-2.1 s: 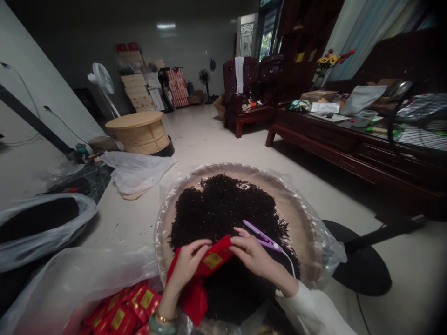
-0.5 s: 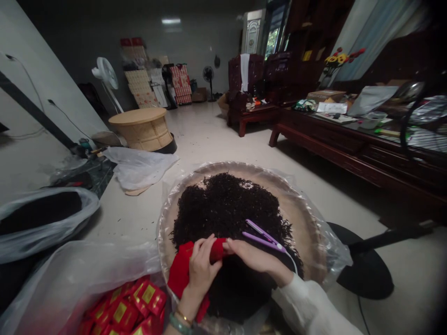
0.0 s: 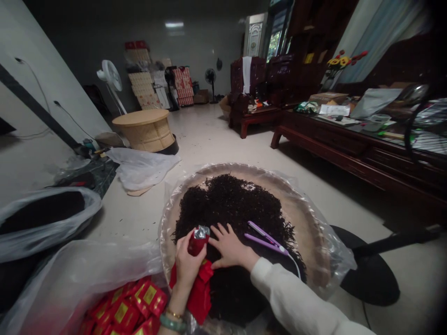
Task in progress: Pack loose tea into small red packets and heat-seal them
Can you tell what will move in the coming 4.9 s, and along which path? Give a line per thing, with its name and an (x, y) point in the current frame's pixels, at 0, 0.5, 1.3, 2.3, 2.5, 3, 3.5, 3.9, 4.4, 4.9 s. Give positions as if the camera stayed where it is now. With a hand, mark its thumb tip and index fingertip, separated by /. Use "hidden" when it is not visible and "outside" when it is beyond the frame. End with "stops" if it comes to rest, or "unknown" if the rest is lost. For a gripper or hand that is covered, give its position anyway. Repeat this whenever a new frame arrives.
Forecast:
red tea packet with gold label: (198, 242) (201, 241) (207, 240) (222, 241) (221, 242) (219, 242) (214, 245) (214, 245) (221, 247) (226, 256)
handful of dark tea leaves: hidden hidden (240, 233) (240, 224) (233, 225) (225, 230) hidden hidden hidden hidden
left hand: (201, 243)/(193, 230) (204, 242)/(196, 230) (210, 243)/(204, 229) (221, 246)/(217, 228) (221, 246)/(217, 228) (221, 246)/(215, 228) (219, 244)/(209, 228) (218, 245)/(208, 230) (223, 247)/(216, 234) (234, 262)/(230, 245)
right hand: (211, 271)/(206, 238) (223, 276)/(217, 259) (251, 215)/(236, 215) (250, 204)/(239, 209) (247, 205)/(229, 211) (236, 219)/(216, 212) (224, 244)/(219, 238) (230, 240)/(224, 231) (221, 245)/(223, 242) (229, 239)/(228, 239)

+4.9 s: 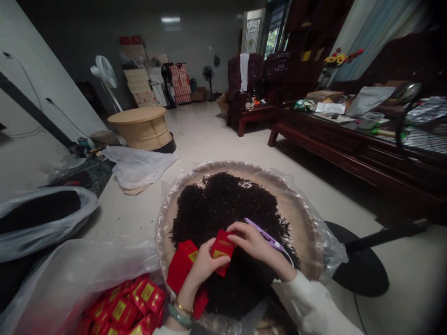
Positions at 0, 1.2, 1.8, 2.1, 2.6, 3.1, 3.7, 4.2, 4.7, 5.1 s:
red tea packet with gold label: (222, 252) (219, 250) (223, 254) (227, 262) (228, 262) (228, 262) (227, 262) (227, 262) (226, 261) (226, 258)
purple heat sealer: (265, 236) (257, 232) (251, 231) (236, 238) (236, 237) (236, 237) (236, 238) (237, 237) (237, 236) (242, 221)
left hand: (230, 258)/(226, 242) (215, 234)/(226, 240) (217, 235)/(230, 241) (223, 238)/(234, 245) (223, 239)/(234, 244) (223, 238)/(234, 245) (223, 239)/(234, 245) stops
right hand: (225, 236)/(224, 236) (253, 241)/(252, 225) (245, 233)/(241, 223) (231, 239)/(228, 236) (232, 238)/(228, 237) (231, 238)/(228, 239) (231, 238)/(228, 239) (231, 237)/(228, 235) (232, 238)/(229, 235) (237, 224)/(236, 216)

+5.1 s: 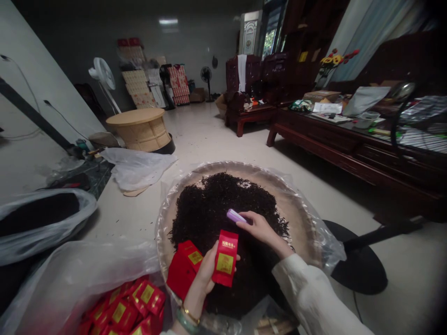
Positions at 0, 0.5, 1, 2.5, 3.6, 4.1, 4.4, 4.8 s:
red tea packet with gold label: (226, 259) (228, 258) (223, 267) (221, 252) (223, 274) (220, 274) (223, 273) (229, 265)
purple heat sealer: (242, 221) (239, 229) (239, 229) (243, 224) (230, 247) (235, 230) (243, 236) (243, 236)
left hand: (221, 238)/(233, 248) (221, 240)/(228, 240) (221, 241)/(221, 246) (214, 238)/(228, 243) (222, 240)/(225, 240) (216, 237)/(225, 242) (222, 242)/(224, 247) (211, 240)/(223, 248)
right hand: (236, 224)/(235, 217) (228, 235)/(232, 243) (230, 246)/(232, 251) (242, 228)/(238, 217) (226, 248)/(224, 249) (232, 234)/(229, 223) (227, 238)/(227, 239) (231, 235)/(235, 246)

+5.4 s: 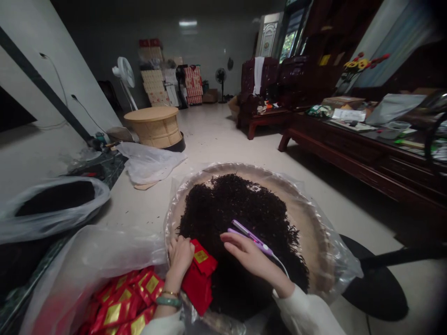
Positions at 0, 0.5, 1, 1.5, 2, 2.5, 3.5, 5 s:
red tea packet with gold label: (202, 258) (203, 266) (229, 274) (236, 284) (219, 287) hidden (221, 254) (198, 235)
left hand: (189, 244)/(191, 243) (195, 241)/(197, 245) (214, 243)/(216, 250) (226, 258)/(228, 262) (225, 252)/(222, 270) (250, 292)/(236, 291) (213, 263)/(222, 242) (201, 236)/(193, 224)
right hand: (223, 245)/(217, 238) (227, 247)/(220, 244) (221, 256)/(216, 252) (227, 265)/(216, 250) (223, 275)/(220, 277) (217, 308)/(215, 304) unknown

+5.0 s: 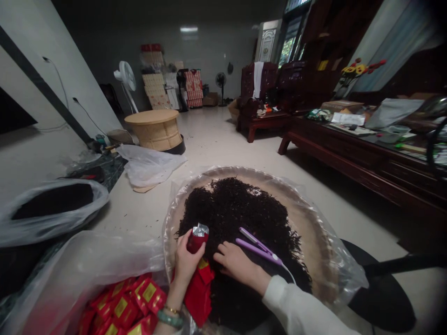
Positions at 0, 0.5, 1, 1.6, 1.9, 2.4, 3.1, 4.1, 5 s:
red tea packet with gold label: (197, 240) (203, 241) (221, 240) (219, 242) (214, 245) (217, 247) (227, 259) (232, 274) (229, 274)
purple heat sealer: (260, 248) (260, 248) (260, 248) (260, 248) (260, 248) (260, 248) (260, 248) (260, 248) (242, 250)
handful of dark tea leaves: hidden (235, 237) (236, 219) (225, 231) hidden hidden hidden hidden hidden
left hand: (200, 241)/(192, 229) (205, 243)/(199, 230) (220, 247)/(217, 229) (220, 247)/(215, 229) (219, 246)/(212, 230) (220, 248)/(212, 231) (233, 271)/(229, 253) (244, 269)/(238, 257) (243, 266)/(236, 260)
right hand: (220, 269)/(216, 261) (236, 221)/(230, 224) (253, 206)/(238, 208) (245, 219)/(222, 218) (232, 232)/(226, 226) (228, 238)/(223, 237) (228, 247)/(238, 256) (227, 246)/(231, 254) (243, 253)/(238, 247)

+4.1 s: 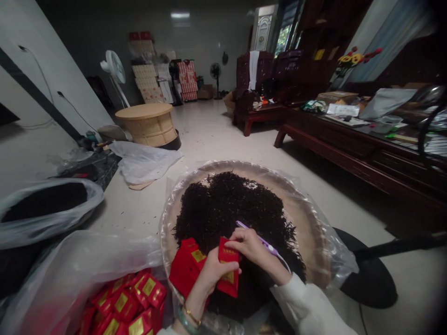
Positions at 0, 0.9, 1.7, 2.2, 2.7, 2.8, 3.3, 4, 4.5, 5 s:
red tea packet with gold label: (228, 267) (226, 267) (228, 273) (228, 272) (229, 273) (230, 273) (228, 275) (224, 273) (229, 280) (156, 265)
purple heat sealer: (262, 242) (237, 244) (235, 245) (239, 241) (239, 243) (239, 243) (238, 246) (246, 226) (254, 238) (254, 238)
left hand: (240, 262)/(234, 251) (239, 259)/(233, 253) (223, 243)/(235, 247) (217, 241)/(242, 271) (216, 241)/(244, 264) (218, 241)/(245, 264) (227, 241)/(235, 239) (224, 240)/(228, 243) (227, 245)/(227, 257) (187, 243)/(184, 237)
right hand: (223, 240)/(227, 247) (239, 246)/(234, 241) (228, 244)/(230, 250) (233, 237)/(231, 241) (232, 242)/(232, 246) (232, 242)/(235, 251) (229, 246)/(228, 250) (240, 228)/(241, 220) (226, 247)/(237, 258) (215, 251)/(202, 247)

